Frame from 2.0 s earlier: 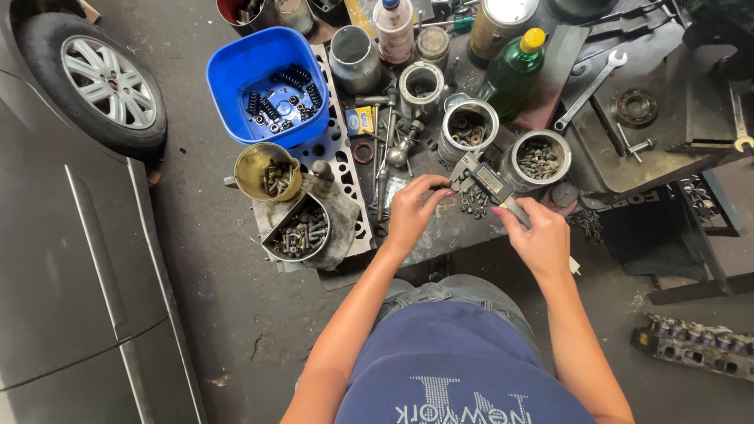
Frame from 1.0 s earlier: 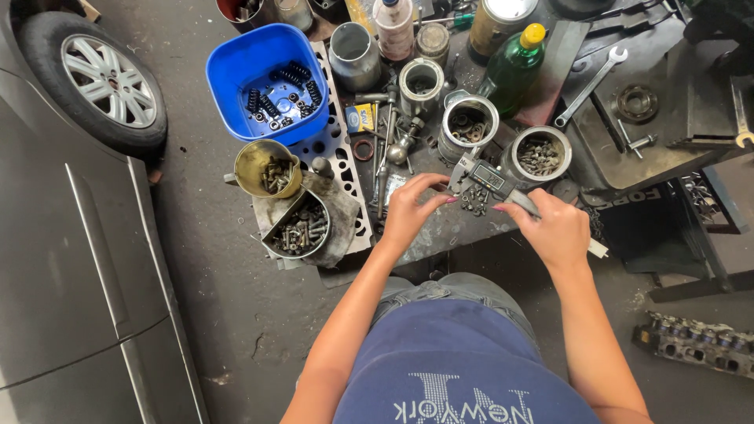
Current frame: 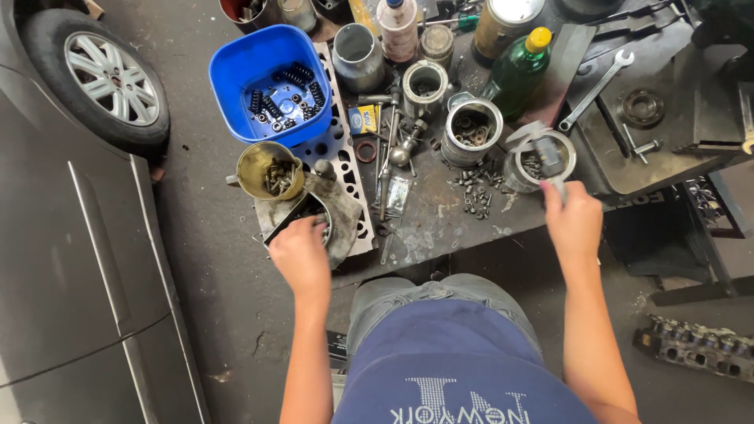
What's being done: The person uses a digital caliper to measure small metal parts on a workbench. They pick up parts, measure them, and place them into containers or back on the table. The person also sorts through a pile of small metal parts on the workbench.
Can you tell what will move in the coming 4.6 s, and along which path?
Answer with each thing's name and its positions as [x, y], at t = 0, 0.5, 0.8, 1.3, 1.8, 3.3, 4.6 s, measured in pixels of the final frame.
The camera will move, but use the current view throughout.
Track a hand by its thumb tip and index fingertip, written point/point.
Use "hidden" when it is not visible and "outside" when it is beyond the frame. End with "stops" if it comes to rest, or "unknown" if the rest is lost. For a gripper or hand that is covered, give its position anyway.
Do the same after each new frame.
digital caliper: [550, 163] [559, 156] [561, 156] [561, 159] [560, 165] [484, 169] [490, 168]
small metal bolt: hidden hidden hidden hidden [457, 181] [443, 160] [449, 160]
left hand: [324, 228]/[317, 223] [405, 217]/[395, 205] [466, 202]/[468, 189] [473, 187]/[471, 176] [462, 187]/[451, 180] [445, 168]/[427, 142] [453, 165]/[425, 127]
right hand: [544, 185]/[563, 195] [547, 173]/[566, 186] [550, 173]/[569, 185] [550, 174]/[565, 190] [549, 182]/[563, 197] [480, 190]/[492, 191] [485, 186]/[497, 182]

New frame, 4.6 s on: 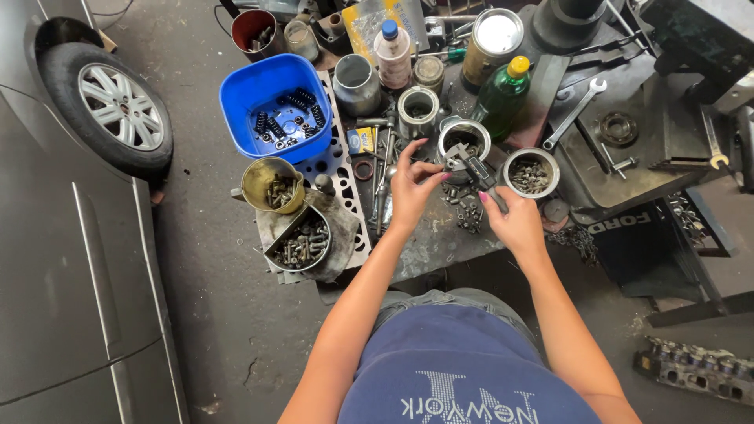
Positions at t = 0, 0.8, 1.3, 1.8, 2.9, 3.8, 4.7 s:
digital caliper: [484, 180] [484, 182] [485, 179] [486, 180] [487, 179] [496, 174] [547, 175]
small metal bolt: [447, 171] [445, 169] [445, 170] [447, 173] [447, 179] [425, 184] hidden
left hand: [450, 175]/[423, 140] [448, 174]/[425, 138] [449, 175]/[427, 142] [450, 177]/[429, 144] [451, 185]/[427, 143] [428, 191]/[407, 157] [387, 187]/[376, 168]
right hand: [481, 197]/[492, 194] [480, 198]/[491, 202] [480, 196]/[497, 200] [480, 197]/[500, 204] [480, 200]/[517, 207] [493, 197]/[514, 201] [534, 191]/[552, 204]

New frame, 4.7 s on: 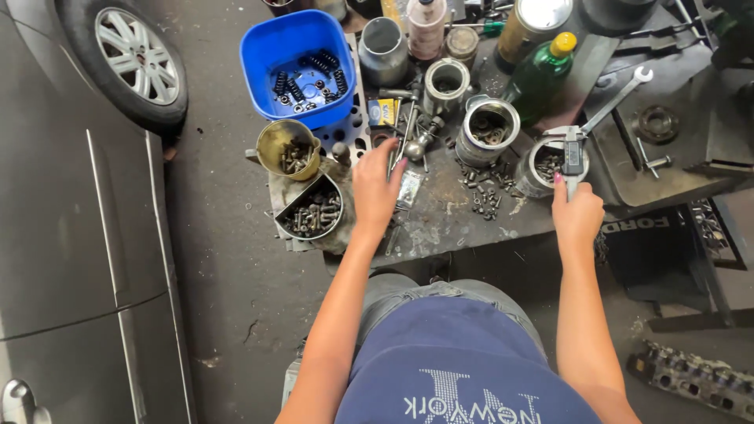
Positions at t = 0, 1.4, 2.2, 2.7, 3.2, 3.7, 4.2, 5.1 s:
handful of metal bolts: hidden [445, 214] [441, 217] [444, 206] [433, 198] [430, 192] stops
left hand: [406, 162]/[397, 140] [439, 196]/[454, 204] [441, 199]/[452, 210] [440, 187]/[457, 197] [428, 181]/[445, 186] [423, 176]/[438, 179] [422, 174]/[442, 178] [424, 173]/[443, 176]
right hand: [557, 180]/[574, 195] [470, 211]/[474, 202] [499, 166]/[510, 159] [475, 180]/[479, 178] [458, 170]/[459, 167] [454, 167]/[449, 156] [458, 164]/[461, 159] [457, 177]/[475, 176]

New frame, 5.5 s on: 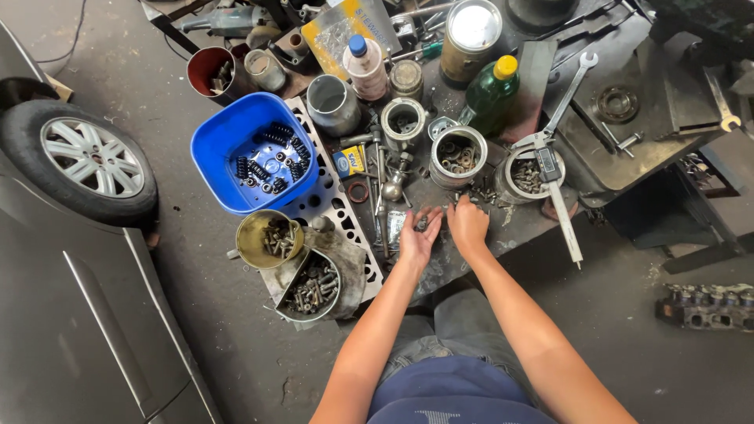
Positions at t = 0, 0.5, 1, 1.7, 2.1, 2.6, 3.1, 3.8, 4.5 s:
handful of metal bolts: [421, 225] [421, 225] [422, 225] [421, 225] [418, 223] [411, 225] [401, 238] [406, 229] [424, 226]
left hand: [409, 210]/[430, 206] [410, 209]/[430, 206] [410, 211]/[432, 205] [410, 212]/[429, 207] [409, 204]/[431, 201] [399, 208]/[418, 203] [392, 222]/[408, 218] [397, 214]/[413, 209] [415, 210]/[431, 202]
right hand: [450, 208]/[461, 208] [460, 200]/[463, 197] [459, 202]/[466, 199] [439, 211]/[447, 201] [452, 202]/[450, 196] [418, 225]/[421, 211] [421, 174]/[420, 165] [459, 220]/[465, 214] [477, 232]/[482, 228]

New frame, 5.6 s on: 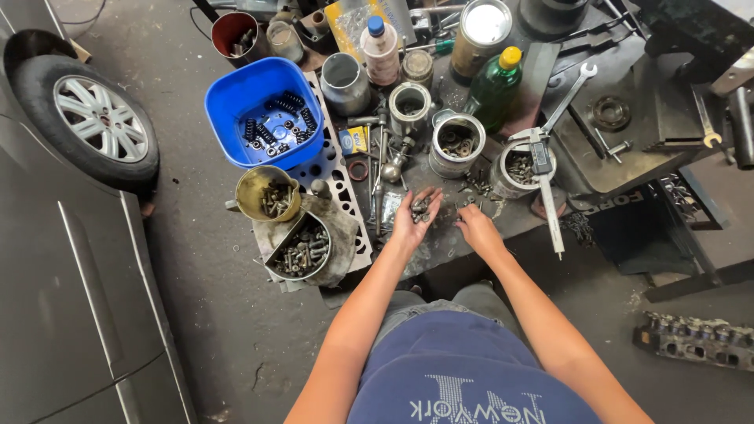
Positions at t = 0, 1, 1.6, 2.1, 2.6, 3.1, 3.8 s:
handful of metal bolts: [419, 210] [304, 242] hidden hidden hidden hidden hidden
left hand: [411, 190]/[433, 187] [280, 236]/[303, 228] [395, 184]/[425, 193] [422, 192]/[449, 198] [415, 201]/[436, 205] stops
right hand: [457, 224]/[457, 216] [464, 195]/[466, 192] [460, 223]/[463, 218] [459, 204]/[462, 200] [438, 208]/[441, 206] [467, 209]/[474, 206] [465, 206]/[468, 199]

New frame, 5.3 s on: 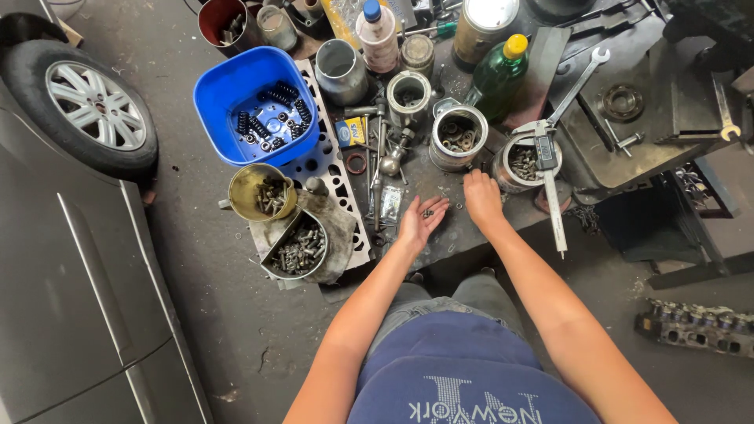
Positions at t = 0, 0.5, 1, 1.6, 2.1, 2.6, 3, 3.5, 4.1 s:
right hand: [465, 184]/[469, 182] [464, 182]/[468, 181] [452, 192]/[454, 185] [478, 179]/[482, 173] [472, 178]/[481, 178] [435, 203]/[437, 195] [448, 190]/[448, 177] [444, 192]/[450, 185] [483, 196]/[487, 190]

